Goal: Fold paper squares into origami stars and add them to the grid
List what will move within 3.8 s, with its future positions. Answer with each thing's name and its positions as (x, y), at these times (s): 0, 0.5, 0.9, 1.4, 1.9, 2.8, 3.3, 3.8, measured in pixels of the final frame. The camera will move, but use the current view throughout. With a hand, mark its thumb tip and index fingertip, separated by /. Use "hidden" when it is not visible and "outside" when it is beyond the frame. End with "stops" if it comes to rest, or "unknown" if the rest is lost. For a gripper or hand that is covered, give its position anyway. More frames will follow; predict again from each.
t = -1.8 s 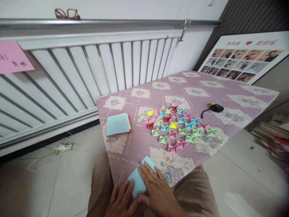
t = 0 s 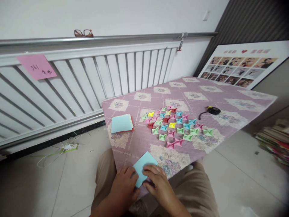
left hand: (137, 188)/(138, 179) (136, 183)/(138, 179) (136, 181)/(138, 180) (130, 173)/(134, 174) (132, 168)/(131, 173) (131, 167)/(129, 169) (131, 167)/(129, 169) (134, 169)/(137, 166)
right hand: (146, 183)/(141, 175) (146, 183)/(141, 175) (145, 180)/(142, 175) (148, 174)/(146, 176) (146, 171)/(147, 175) (144, 168)/(147, 174) stops

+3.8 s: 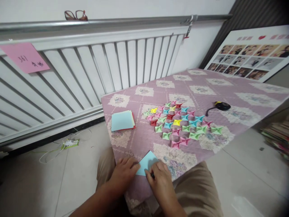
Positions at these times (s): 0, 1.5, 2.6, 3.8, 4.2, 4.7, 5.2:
light blue origami paper square: (147, 165) (148, 165) (148, 167) (149, 164) (149, 163) (148, 162) (141, 171)
left hand: (136, 170)/(139, 167) (126, 180)/(133, 174) (125, 177)/(133, 175) (127, 176)/(132, 172) (127, 177)/(131, 171) (119, 179)/(126, 172) (124, 184)/(127, 174)
right hand: (148, 169)/(150, 174) (146, 185)/(144, 176) (145, 182)/(141, 177) (146, 172)/(144, 173) (147, 173)/(145, 174) (150, 172)/(147, 175) (149, 168)/(152, 166)

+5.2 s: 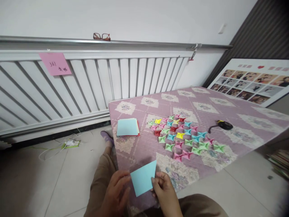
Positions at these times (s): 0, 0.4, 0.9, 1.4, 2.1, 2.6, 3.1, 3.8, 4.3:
light blue origami paper square: (144, 178) (148, 178) (147, 177) (148, 176) stops
left hand: (127, 188)/(131, 179) (143, 194)/(146, 182) (144, 193)/(146, 186) (135, 181)/(138, 181) (138, 174)/(135, 178) (138, 173)/(134, 175) (139, 173)/(134, 174) (138, 173)/(134, 172) (143, 182)/(148, 180)
right hand: (152, 176)/(155, 175) (152, 181)/(153, 179) (152, 186)/(148, 185) (151, 190)/(148, 191) (152, 187)/(151, 191) (151, 184)/(152, 190) (152, 183)/(153, 190) (152, 183)/(153, 189) (154, 185)/(153, 187)

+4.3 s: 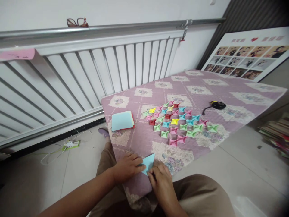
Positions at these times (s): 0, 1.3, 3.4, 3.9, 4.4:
light blue origami paper square: (146, 163) (145, 165) (144, 173) (142, 177) (142, 183)
left hand: (141, 171)/(146, 168) (124, 170)/(131, 165) unknown
right hand: (151, 172)/(150, 174) (152, 181)/(147, 176) (148, 174)/(148, 170) (146, 182)/(146, 176) (147, 186)/(148, 177)

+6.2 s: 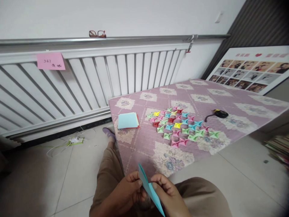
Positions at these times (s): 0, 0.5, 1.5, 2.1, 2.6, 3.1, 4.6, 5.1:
right hand: (151, 181)/(149, 184) (151, 189)/(149, 188) (151, 186)/(148, 187) (152, 185)/(149, 188) (150, 181)/(150, 186) (149, 183)/(149, 191) (152, 182)/(147, 173) unknown

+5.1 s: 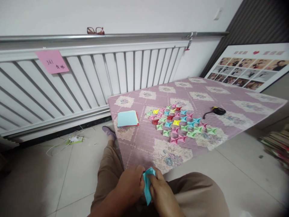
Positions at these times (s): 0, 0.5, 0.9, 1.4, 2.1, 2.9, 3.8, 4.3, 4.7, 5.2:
light blue origami paper square: (148, 183) (148, 177) (147, 174) (147, 172) (151, 171) (152, 167) (153, 168) (151, 167) (150, 166) (148, 168)
left hand: (142, 177)/(146, 176) (142, 171)/(145, 173) (142, 168)/(145, 170) (142, 168)/(144, 170) (143, 168)/(146, 169) (152, 178)/(154, 175) (152, 179)/(151, 181) (151, 178)/(150, 181) (150, 175)/(148, 179) (150, 176)/(150, 183)

